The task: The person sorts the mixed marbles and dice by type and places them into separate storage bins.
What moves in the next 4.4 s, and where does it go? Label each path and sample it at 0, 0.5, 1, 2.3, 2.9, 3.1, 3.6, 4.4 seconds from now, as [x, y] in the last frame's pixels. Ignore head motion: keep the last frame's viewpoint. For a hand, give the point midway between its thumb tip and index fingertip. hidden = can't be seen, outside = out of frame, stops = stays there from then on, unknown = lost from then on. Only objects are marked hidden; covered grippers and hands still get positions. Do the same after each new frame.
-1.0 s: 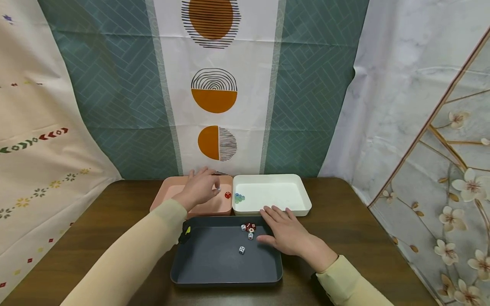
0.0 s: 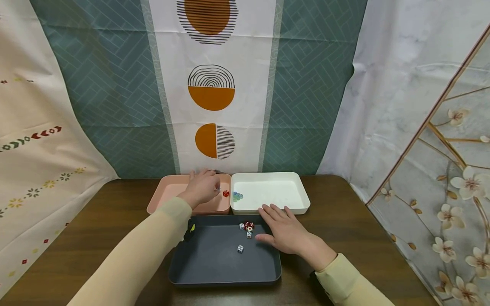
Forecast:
left hand: [215, 193] [215, 195] [217, 195] [228, 213] [234, 228] [235, 233] [237, 242] [239, 250]

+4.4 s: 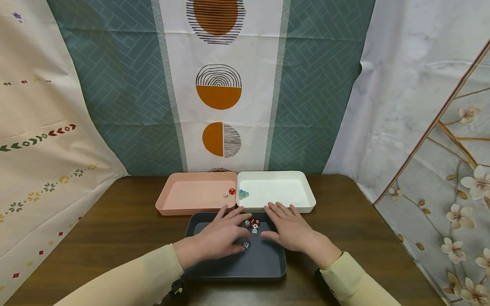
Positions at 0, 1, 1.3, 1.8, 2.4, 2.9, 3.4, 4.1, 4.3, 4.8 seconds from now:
white die: [247, 245] [244, 244] [242, 238] [238, 230] [229, 217] [225, 207] [221, 199] [219, 192] stops
left hand: [245, 246] [242, 247] [239, 240] [235, 233] [225, 220] [220, 209] [217, 200] [214, 194] stops

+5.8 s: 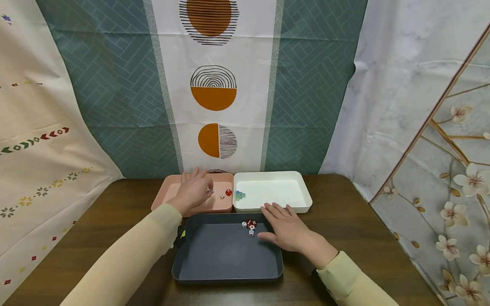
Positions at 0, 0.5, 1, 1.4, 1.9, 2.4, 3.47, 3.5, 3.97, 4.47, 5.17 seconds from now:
left hand: [209, 193] [208, 191] [212, 193] [219, 197] [230, 206] [237, 215] [242, 225] [242, 225] [245, 226] [245, 227] [244, 230]

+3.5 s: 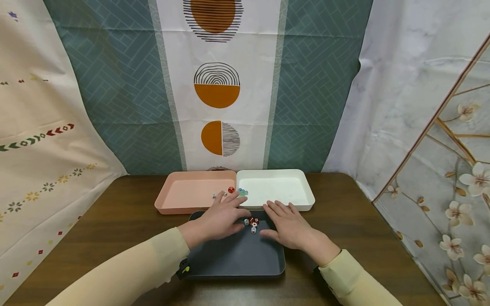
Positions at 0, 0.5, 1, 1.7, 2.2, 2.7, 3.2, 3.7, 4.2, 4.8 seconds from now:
red die: [252, 221] [252, 221] [252, 221] [249, 225] [249, 224] [247, 222] [240, 215] [233, 210] [226, 204] [216, 198]
left hand: [245, 222] [247, 223] [247, 225] [246, 228] [245, 228] [244, 225] [237, 217] [229, 212] [223, 207] [212, 200]

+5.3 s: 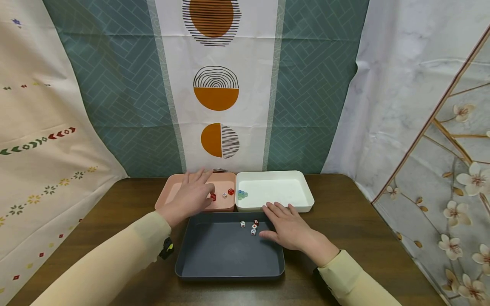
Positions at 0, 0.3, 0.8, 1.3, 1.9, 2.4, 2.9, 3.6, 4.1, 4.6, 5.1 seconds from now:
red die: [213, 197] [210, 194] [206, 190] [203, 189] [202, 190] [203, 199] stops
left hand: [208, 199] [205, 197] [201, 194] [198, 191] [198, 192] [200, 190] [205, 191] [219, 196] [228, 201] [236, 209] [241, 216]

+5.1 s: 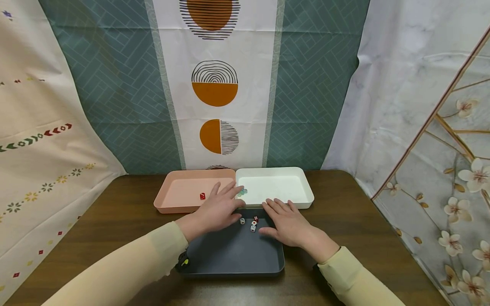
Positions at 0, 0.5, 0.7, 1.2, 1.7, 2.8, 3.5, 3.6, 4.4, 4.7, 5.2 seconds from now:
white die: [243, 221] [243, 221] [243, 221] [243, 221] [242, 221] [240, 221] [234, 209] [234, 207] [221, 191] [214, 187] [208, 183]
left hand: [240, 213] [243, 218] [244, 219] [243, 222] [240, 224] [237, 224] [231, 210] [230, 209] [215, 193] [209, 189] [204, 186]

